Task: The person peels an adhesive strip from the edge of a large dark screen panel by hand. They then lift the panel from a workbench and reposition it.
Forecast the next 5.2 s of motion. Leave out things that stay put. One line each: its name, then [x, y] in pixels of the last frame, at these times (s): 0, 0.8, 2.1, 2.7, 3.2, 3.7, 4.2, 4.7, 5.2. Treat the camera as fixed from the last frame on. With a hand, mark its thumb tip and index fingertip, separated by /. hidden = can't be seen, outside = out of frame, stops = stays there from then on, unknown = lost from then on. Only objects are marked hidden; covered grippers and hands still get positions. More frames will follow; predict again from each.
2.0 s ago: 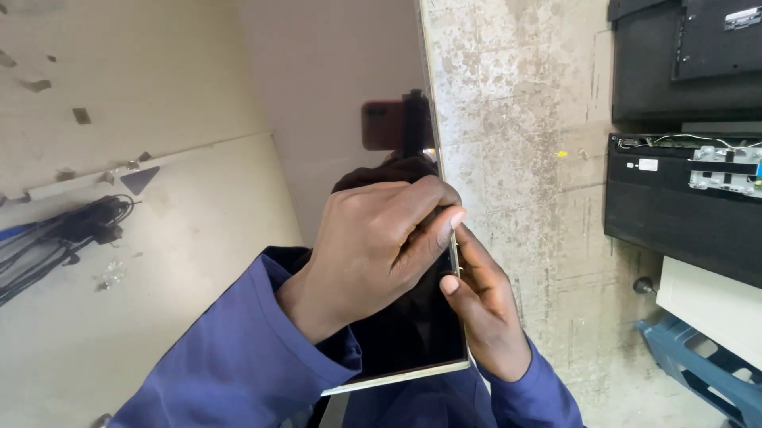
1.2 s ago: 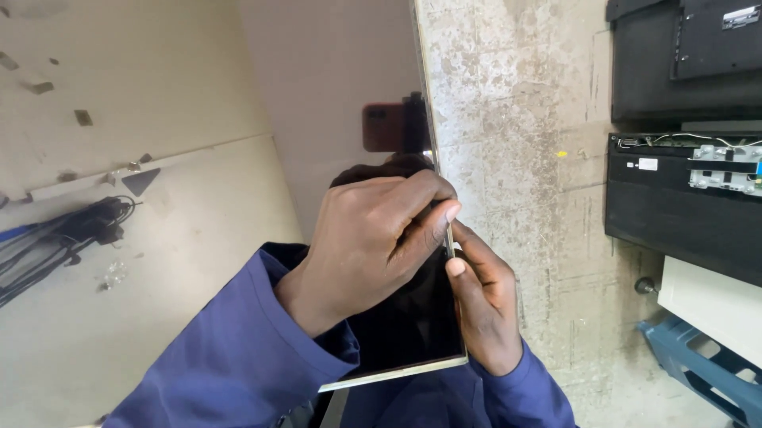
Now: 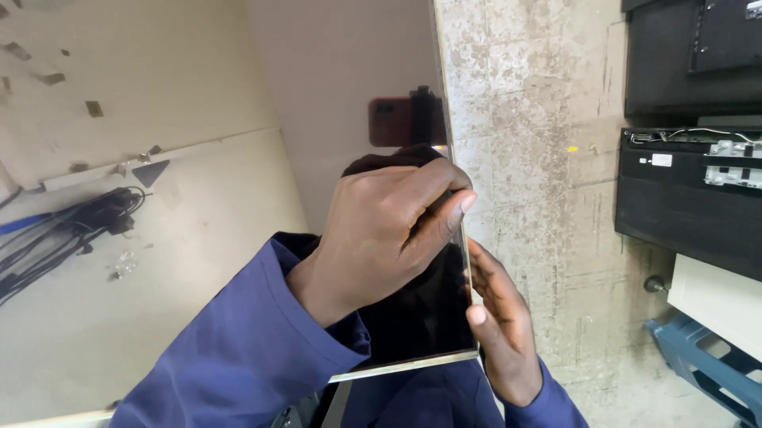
large dark glossy screen panel: [244, 160] [218, 185] [236, 58] [220, 35] [236, 47] [240, 50] [236, 51] [238, 54] [240, 57]
left hand: [463, 192]/[457, 202] [463, 196]/[461, 203] [503, 246]/[492, 134] [498, 250]/[494, 124] [497, 246]/[497, 125] [499, 246]/[494, 126] [503, 255]/[495, 126] [505, 254]/[498, 125] [494, 253]/[494, 126]
right hand: [472, 307]/[466, 238] [459, 330]/[474, 256] [491, 323]/[477, 245] stops

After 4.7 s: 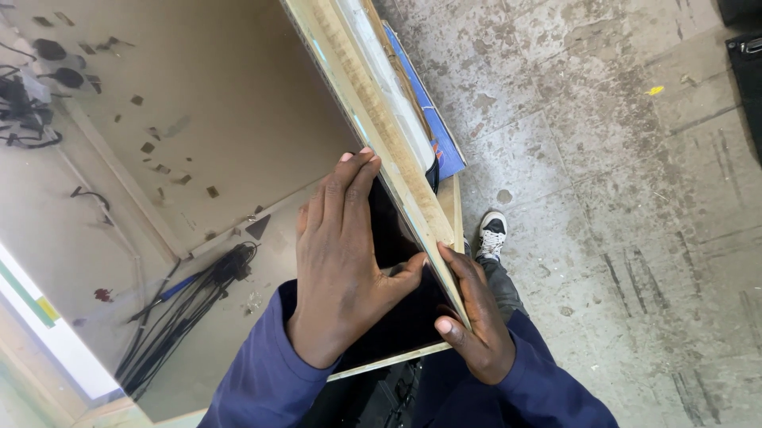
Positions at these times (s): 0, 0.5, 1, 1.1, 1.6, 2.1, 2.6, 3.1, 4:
large dark glossy screen panel: [190, 184] [194, 185] [192, 185] [193, 186] [192, 187] [192, 188] [191, 191] [192, 195] [33, 172]
left hand: [427, 257]/[377, 163] [423, 257]/[378, 163] [421, 251]/[379, 163] [418, 252]/[377, 165] [406, 241]/[380, 169] [416, 245]/[384, 176] [416, 249]/[381, 177] [417, 249]/[381, 181] [431, 350]/[415, 302]
right hand: [443, 319]/[443, 249] [442, 319]/[441, 249] [443, 319]/[442, 248] [441, 320]/[442, 249] [440, 319]/[442, 248] [441, 320]/[442, 248] [439, 321]/[440, 251] [440, 321]/[441, 251] [435, 364]/[437, 280]

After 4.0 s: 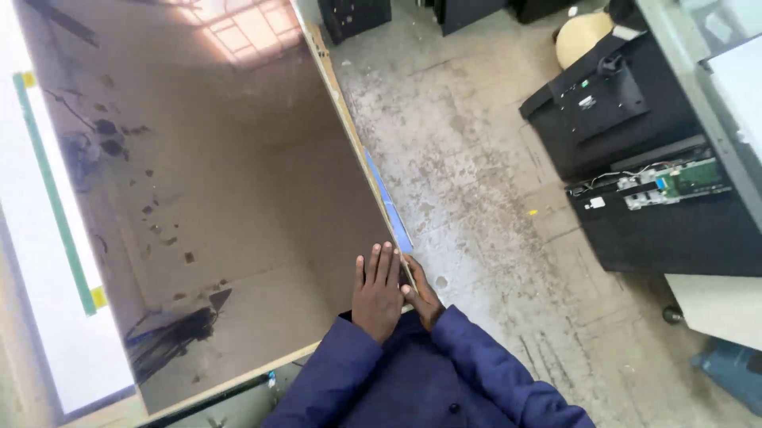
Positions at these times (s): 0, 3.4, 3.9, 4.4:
large dark glossy screen panel: [214, 172] outside stops

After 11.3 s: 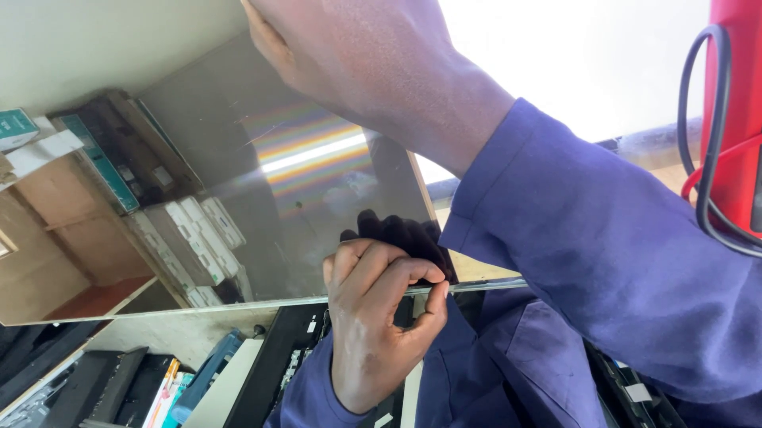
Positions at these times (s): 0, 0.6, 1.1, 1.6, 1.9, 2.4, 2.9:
left hand: [435, 279]/[437, 281] [428, 288]/[439, 276] [437, 281]/[435, 283] [439, 284]/[444, 290] [414, 293]/[433, 290] [427, 308]/[431, 299] [433, 276]/[427, 283]

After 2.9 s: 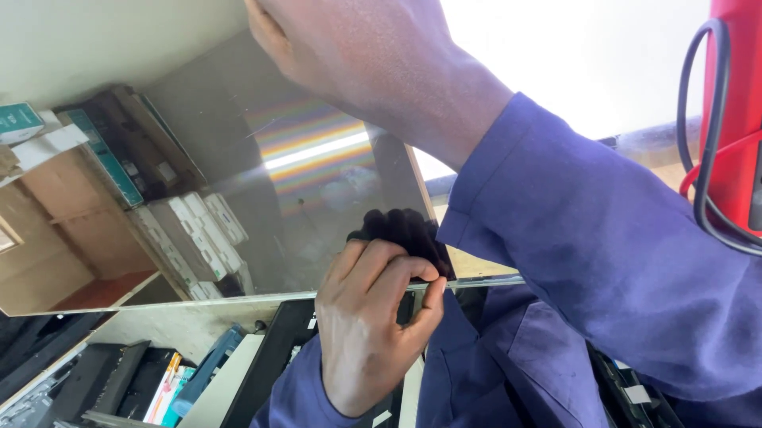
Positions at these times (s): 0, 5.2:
left hand: [432, 272]/[426, 279] [437, 282]/[441, 285]

